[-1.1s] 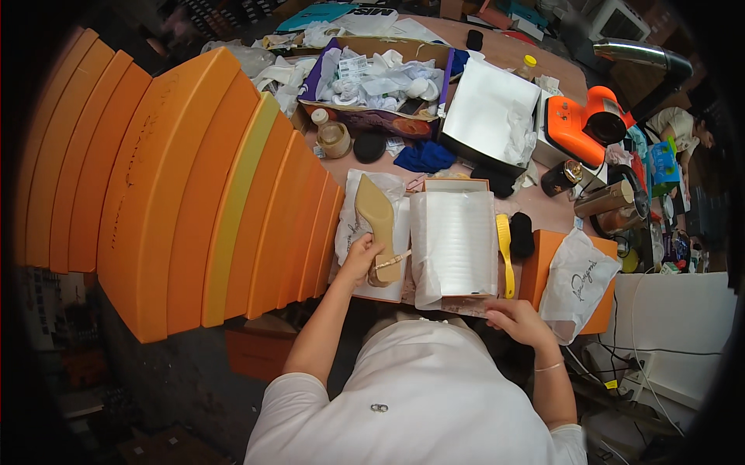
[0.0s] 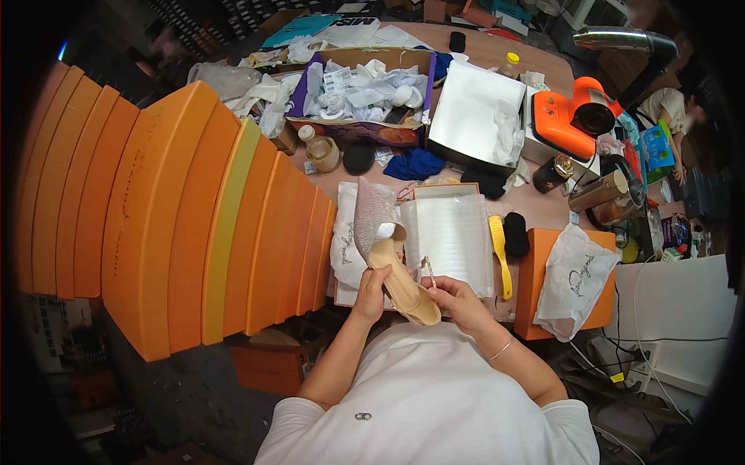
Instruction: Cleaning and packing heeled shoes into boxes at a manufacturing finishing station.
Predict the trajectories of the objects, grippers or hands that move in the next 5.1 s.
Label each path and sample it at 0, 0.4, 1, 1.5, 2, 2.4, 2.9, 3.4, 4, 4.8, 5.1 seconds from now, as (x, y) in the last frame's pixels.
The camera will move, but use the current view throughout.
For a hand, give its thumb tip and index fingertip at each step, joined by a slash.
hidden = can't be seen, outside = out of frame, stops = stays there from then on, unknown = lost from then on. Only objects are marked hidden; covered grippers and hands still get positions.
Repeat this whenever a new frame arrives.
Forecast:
beige heeled shoe with sparkly toe: (390, 256) (449, 256) (490, 255) (461, 290) (456, 269) (456, 283) hidden hidden hidden hidden hidden
white dust bag with black script: (348, 238) (348, 238) (371, 234) (401, 227) (445, 224) (445, 248) (523, 280) (436, 242) (470, 237) hidden hidden
left hand: (387, 265)/(400, 257) (406, 259)/(405, 244) (375, 221)/(371, 220) (355, 216)/(352, 212) (369, 233)/(369, 216) (433, 241)/(438, 229) (464, 326)/(483, 317) (397, 262)/(411, 254) (400, 297)/(417, 312) (424, 303)/(426, 295) (443, 278)/(442, 245)
right hand: (430, 285)/(420, 284) (445, 317)/(457, 267) (520, 298)/(483, 262) (518, 337)/(454, 295) (475, 274)/(448, 259) (491, 310)/(448, 284) (499, 253)/(480, 239) (403, 297)/(405, 262) (462, 255)/(461, 246) (414, 276)/(417, 258) (464, 275)/(467, 273)

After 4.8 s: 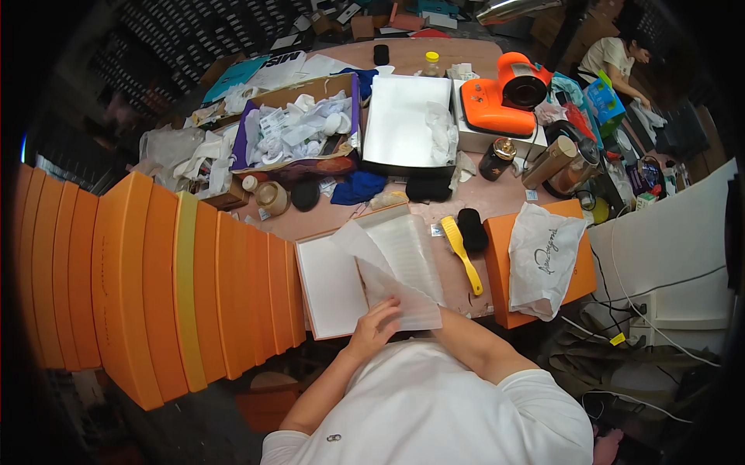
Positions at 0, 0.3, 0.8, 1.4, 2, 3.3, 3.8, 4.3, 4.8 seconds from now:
shoe in white dust bag with black script: (545, 258) (545, 258) (545, 258) (527, 271) (401, 247) hidden hidden hidden hidden
orange shoe box base: (398, 265) (398, 265) (398, 265) (398, 265) (398, 265) (381, 275) (448, 261) (561, 235) (561, 235)
orange shoe box lid with white inside: (332, 285) (332, 285) (332, 285) (332, 285) (332, 285) (413, 264) (465, 248) (589, 247) (589, 247)
translucent white wrapping sheet: (390, 273) (403, 271) (447, 253) (430, 249) (430, 249) hidden hidden hidden hidden
left hand: (392, 318)/(394, 311) (411, 289)/(403, 258) (404, 291)/(402, 275) (476, 271)/(488, 282) (397, 248)/(376, 235) (384, 298)/(372, 283) (428, 287)/(429, 271) (454, 327)/(454, 307) (116, 390)/(111, 370)
right hand: (384, 293)/(383, 276) (433, 281)/(437, 278) (540, 313)/(581, 281) (473, 296)/(470, 284) (407, 291)/(423, 254) (440, 260)/(443, 248) (496, 285)/(504, 248) (545, 262)/(556, 240) (194, 370)/(161, 288)

